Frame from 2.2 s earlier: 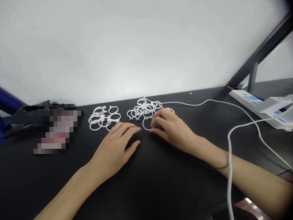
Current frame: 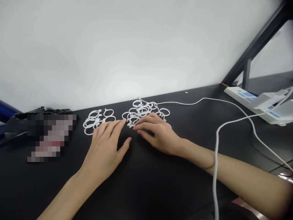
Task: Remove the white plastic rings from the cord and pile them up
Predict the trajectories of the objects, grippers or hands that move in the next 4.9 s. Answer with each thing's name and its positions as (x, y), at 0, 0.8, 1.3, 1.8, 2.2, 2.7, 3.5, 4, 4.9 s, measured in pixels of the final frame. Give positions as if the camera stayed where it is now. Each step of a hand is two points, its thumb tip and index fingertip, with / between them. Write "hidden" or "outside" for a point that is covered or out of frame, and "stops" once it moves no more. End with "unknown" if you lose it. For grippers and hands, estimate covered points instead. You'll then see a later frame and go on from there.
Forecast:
white plastic ring: (135, 122) (136, 139) (136, 145) (134, 145) (130, 140) (104, 129) hidden hidden hidden
white plastic ring: (158, 117) (158, 117) (158, 117) (158, 117) (158, 117) (157, 118) (135, 137) (135, 142) (136, 145)
left hand: (128, 137)/(127, 121) (133, 143)/(142, 129) (139, 149)/(140, 136) (131, 145)/(139, 138) (133, 144)/(135, 129) (110, 128)/(106, 114) (136, 146)/(138, 127) (139, 148)/(139, 134) (137, 147)/(142, 140)
right hand: (139, 131)/(133, 132) (137, 141)/(141, 134) (135, 149)/(141, 141) (136, 152)/(144, 149) (138, 140)/(142, 135) (159, 121)/(161, 120) (142, 136)/(141, 135) (139, 139)/(140, 136) (140, 143)/(144, 145)

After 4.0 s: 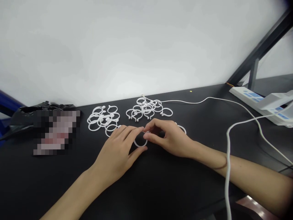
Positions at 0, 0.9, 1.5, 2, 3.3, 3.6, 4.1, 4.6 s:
white plastic ring: (180, 130) hidden hidden hidden (145, 141) (144, 143) (138, 137) (141, 142)
left hand: (144, 145)/(144, 131) (142, 144)/(148, 137) (137, 143)/(148, 135) (116, 125)/(113, 109) (146, 144)/(145, 146) (145, 140)/(144, 137) (145, 140)/(141, 129) (147, 146)/(146, 134)
right hand: (144, 136)/(145, 133) (146, 140)/(150, 142) (146, 141)/(151, 142) (160, 122)/(167, 117) (145, 139)/(139, 136) (147, 137)/(142, 133) (146, 133)/(146, 131) (145, 139)/(148, 141)

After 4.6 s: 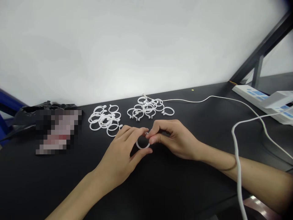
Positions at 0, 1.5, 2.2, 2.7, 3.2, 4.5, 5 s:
white plastic ring: (169, 111) (144, 140) (145, 144) (145, 145) hidden hidden hidden
white plastic ring: hidden hidden hidden hidden (151, 111) (143, 136) (144, 139)
left hand: (150, 146)/(148, 133) (148, 145)/(144, 128) (148, 148)/(150, 136) (149, 148)/(150, 137) (113, 126)/(116, 109) (150, 144)/(145, 148) (150, 146)/(145, 144)
right hand: (147, 139)/(150, 140) (147, 140)/(148, 137) (148, 146)/(149, 147) (147, 147)/(149, 148) (153, 119)/(149, 117) (146, 142)/(145, 134) (148, 135)/(149, 136)

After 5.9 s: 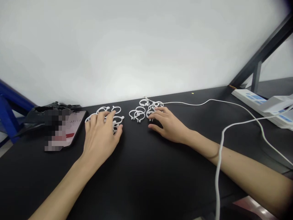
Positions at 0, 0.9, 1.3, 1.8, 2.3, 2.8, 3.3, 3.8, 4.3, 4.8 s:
white plastic ring: hidden (150, 116) (142, 127) (142, 130) (144, 135) (120, 116) stops
white plastic ring: hidden hidden hidden hidden (151, 118) (152, 118) (144, 126) (140, 130) (139, 135) (143, 137)
white plastic ring: hidden hidden hidden hidden (153, 113) (153, 113) (145, 123) (143, 131) (145, 133) (146, 133)
left hand: (119, 123)/(115, 111) (139, 136)/(141, 130) (138, 130)/(139, 131) (144, 138)/(145, 141) (147, 140)/(147, 144) (122, 124)/(124, 122) (137, 133)/(139, 123) (139, 134)/(141, 133) (137, 131)/(142, 124) (136, 139)/(140, 135)
right hand: (150, 126)/(148, 119) (153, 122)/(147, 124) (149, 136)/(144, 141) (147, 132)/(146, 127) (150, 133)/(150, 136) (152, 127)/(150, 119) (149, 131)/(148, 130) (148, 136)/(145, 129) (149, 133)/(146, 134) (149, 132)/(148, 132)

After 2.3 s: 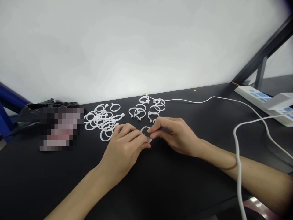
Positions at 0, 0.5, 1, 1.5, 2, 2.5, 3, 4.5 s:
white plastic ring: (146, 134) (120, 114) (122, 112) stops
white plastic ring: (153, 116) (154, 116) (145, 124) (141, 130) (140, 135) (144, 137) (147, 140) (147, 140)
white plastic ring: (155, 111) (155, 111) (147, 121) (145, 131) (147, 132) (147, 132) (144, 132) (151, 132)
left hand: (148, 139)/(148, 143) (122, 122)/(123, 120) (138, 132)/(140, 121) (140, 134)/(142, 132) (137, 130)/(143, 122) (137, 138)/(141, 134) (139, 137)/(143, 137) (152, 146)/(149, 130)
right hand: (151, 132)/(152, 135) (153, 125)/(152, 117) (151, 130)/(149, 129) (150, 135)/(146, 128) (151, 133)/(147, 133) (151, 131)/(149, 131) (150, 137)/(149, 137) (150, 138)/(154, 140)

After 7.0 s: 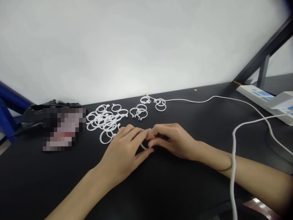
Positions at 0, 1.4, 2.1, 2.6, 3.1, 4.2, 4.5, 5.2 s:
white plastic ring: (142, 114) (146, 133) (142, 134) (141, 135) (146, 141) (122, 122) hidden hidden
left hand: (150, 145)/(151, 136) (142, 135)/(143, 136) (144, 137)/(145, 139) (145, 140)/(145, 124) (152, 147)/(148, 133) (127, 123)/(122, 114) (116, 119)/(111, 110) (121, 125)/(120, 118)
right hand: (148, 144)/(149, 142) (151, 129)/(148, 130) (147, 141)/(146, 138) (150, 136)/(144, 135) (148, 144)/(150, 140) (151, 131)/(149, 128) (151, 130)/(149, 127) (144, 117)/(142, 115)

